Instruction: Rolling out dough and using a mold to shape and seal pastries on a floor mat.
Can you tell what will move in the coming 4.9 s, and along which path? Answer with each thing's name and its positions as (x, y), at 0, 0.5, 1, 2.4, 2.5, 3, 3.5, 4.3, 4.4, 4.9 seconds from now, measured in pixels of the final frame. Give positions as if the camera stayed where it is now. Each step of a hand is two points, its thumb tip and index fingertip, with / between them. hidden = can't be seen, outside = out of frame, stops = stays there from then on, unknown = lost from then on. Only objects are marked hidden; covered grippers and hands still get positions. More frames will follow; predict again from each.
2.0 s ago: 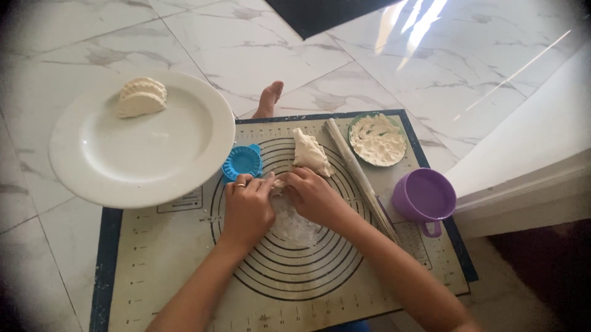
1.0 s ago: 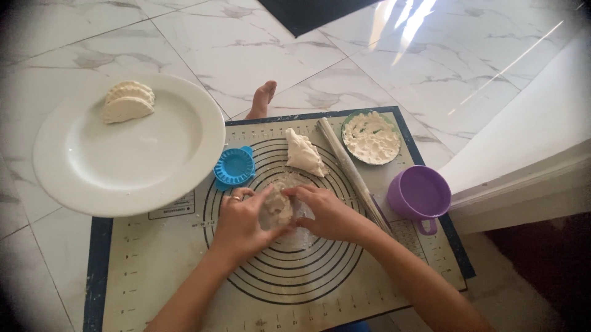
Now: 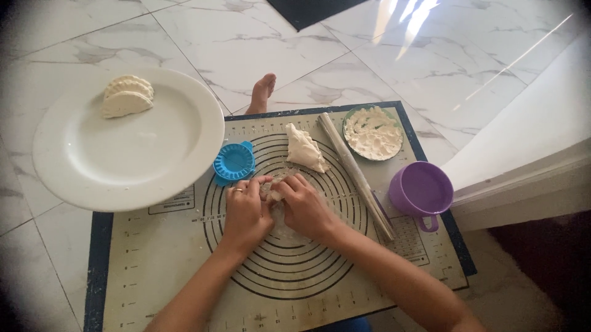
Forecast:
small dough piece: (273, 195) (277, 195) (276, 195) (280, 197) (280, 197) (279, 197) (282, 204) (282, 204) (282, 201) (278, 191)
left hand: (274, 201)/(269, 180) (275, 192)/(267, 177) (274, 198)/(269, 180) (270, 193)/(267, 180) (270, 194)/(266, 180) (284, 210)/(274, 188) (275, 217)/(274, 202) (274, 209)/(276, 195) (276, 204)/(272, 193) (279, 192)/(270, 190)
right hand: (282, 193)/(273, 190) (295, 202)/(276, 184) (287, 195)/(279, 190) (290, 193)/(283, 177) (291, 193)/(287, 171) (291, 198)/(287, 198) (292, 211)/(291, 206) (288, 213)/(282, 199) (287, 208)/(282, 197) (287, 189)/(279, 187)

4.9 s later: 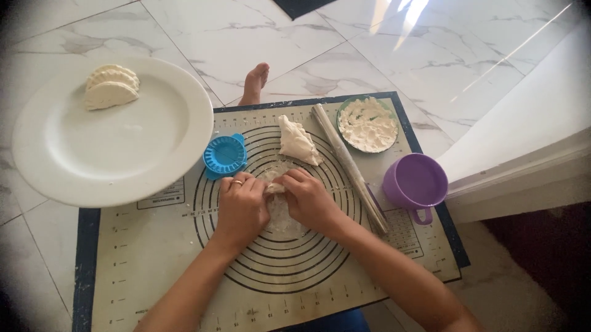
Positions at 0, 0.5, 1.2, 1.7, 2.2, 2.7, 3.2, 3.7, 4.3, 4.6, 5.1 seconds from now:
small dough piece: (274, 188) (274, 187) (276, 200) (276, 200) (269, 201) (268, 200) (267, 202) (269, 205) (270, 198) (274, 195) (270, 190)
left hand: (276, 189)/(266, 186) (269, 193)/(266, 186) (281, 213)/(268, 188) (277, 211)/(270, 189) (278, 215)/(258, 177) (274, 207)/(261, 174) (273, 207)/(264, 177) (274, 208)/(268, 182) (266, 209)/(268, 184) (272, 203)/(272, 185) (266, 193)/(264, 187)
right hand: (282, 186)/(275, 184) (294, 193)/(274, 179) (303, 159)/(302, 139) (310, 155)/(301, 146) (280, 192)/(266, 177) (277, 208)/(263, 185) (281, 207)/(267, 192) (285, 209)/(274, 198) (286, 204)/(274, 196) (284, 199)/(271, 190) (277, 191)/(268, 183)

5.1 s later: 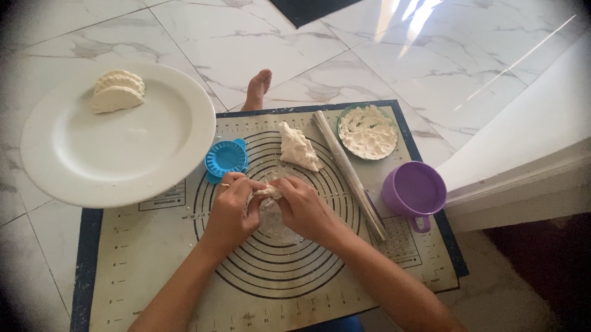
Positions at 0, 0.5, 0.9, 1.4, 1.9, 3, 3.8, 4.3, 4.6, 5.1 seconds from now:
small dough piece: (270, 192) (276, 196) (275, 203) (267, 198) (265, 193) (266, 194) (268, 202) (265, 202) (263, 197) (261, 194)
left hand: (265, 194)/(263, 188) (264, 195)/(263, 182) (276, 221)/(263, 192) (262, 204)/(262, 192) (263, 198)/(258, 191) (277, 204)/(261, 191) (265, 218)/(261, 188) (257, 210)/(259, 196) (259, 200)/(258, 196) (262, 200)/(256, 195)
right hand: (276, 193)/(267, 184) (310, 211)/(279, 185) (285, 215)/(278, 188) (281, 198)/(263, 185) (279, 198)/(265, 186) (281, 199)/(271, 187) (283, 207)/(273, 196) (275, 205)/(267, 197) (273, 196)/(266, 192) (284, 198)/(262, 185)

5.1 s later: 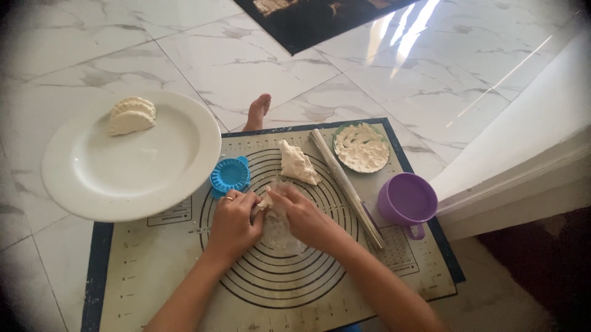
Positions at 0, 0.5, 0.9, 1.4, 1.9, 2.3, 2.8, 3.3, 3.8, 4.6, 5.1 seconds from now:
large dough lump: (296, 163) (296, 163) (296, 163) (296, 163) (296, 163) (296, 163) (296, 163) (294, 153) (287, 162) (278, 160) (278, 162)
small dough chunk: hidden hidden hidden hidden hidden hidden hidden hidden hidden (285, 174) (266, 188)
left hand: (266, 208)/(260, 204) (279, 216)/(264, 196) (274, 204)/(272, 199) (276, 210)/(271, 196) (275, 210)/(269, 198) (274, 210)/(267, 197) (272, 213)/(267, 196) (274, 211)/(265, 196) (274, 210)/(265, 197) (278, 211)/(262, 182) (267, 202)/(257, 185)
right hand: (287, 205)/(266, 194) (278, 196)/(274, 183) (278, 199)/(274, 181) (290, 168)/(299, 139) (284, 171)/(297, 157) (284, 170)/(298, 162) (290, 165)/(297, 161) (297, 159)/(298, 150) (303, 161)/(293, 155) (285, 172)/(282, 152) (265, 196)/(264, 170)

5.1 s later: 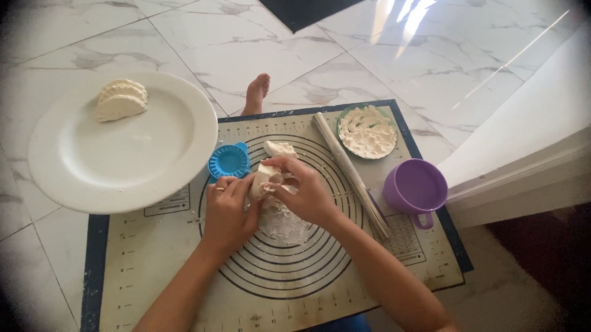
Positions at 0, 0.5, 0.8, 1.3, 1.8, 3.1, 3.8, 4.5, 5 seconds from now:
small dough piece: (266, 198) (267, 201) (269, 199) (269, 199) (269, 199) (256, 195) (253, 187) (263, 183) (258, 187)
small dough chunk: (266, 179) (270, 184) (279, 168) (265, 182) (280, 174) hidden hidden (294, 189) (295, 193)
left hand: (267, 194)/(257, 175) (263, 197)/(261, 179) (252, 190)/(254, 170) (258, 189)/(236, 173) (266, 193)/(238, 174) (251, 195)/(240, 176) (247, 191)/(236, 176) (251, 187)/(232, 168) (262, 195)/(239, 170)
right hand: (264, 188)/(264, 160) (276, 182)/(269, 169) (287, 170)/(279, 158) (273, 185)/(260, 167) (274, 187)/(276, 159) (271, 193)/(260, 183) (270, 188)/(262, 182) (276, 194)/(289, 184) (273, 197)/(269, 180)

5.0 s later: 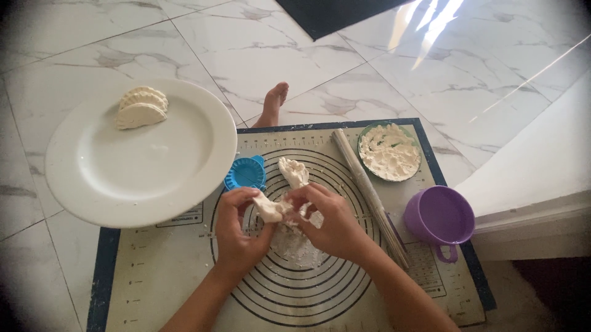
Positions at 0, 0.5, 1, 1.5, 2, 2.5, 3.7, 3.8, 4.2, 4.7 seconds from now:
small dough piece: (277, 211) (287, 210) (289, 212) (283, 213) (278, 210) (281, 204) (286, 219) (286, 219) (283, 217) (280, 213)
small dough chunk: (313, 216) (321, 178) stops
left hand: (278, 216)/(257, 190) (285, 232)/(277, 189) (288, 237)/(280, 198) (282, 219)/(277, 203) (276, 208)/(275, 205) (280, 206)/(276, 204) (288, 233)/(280, 198) (289, 233)/(278, 199) (282, 226)/(277, 206) (282, 215)/(276, 205)
right hand: (289, 219)/(287, 202) (319, 184)/(322, 168) (301, 228)/(283, 194) (293, 222)/(276, 199) (295, 212)/(277, 200) (293, 205)/(278, 193) (299, 230)/(288, 206) (299, 233)/(290, 207) (296, 227)/(284, 206) (295, 223)/(283, 206)

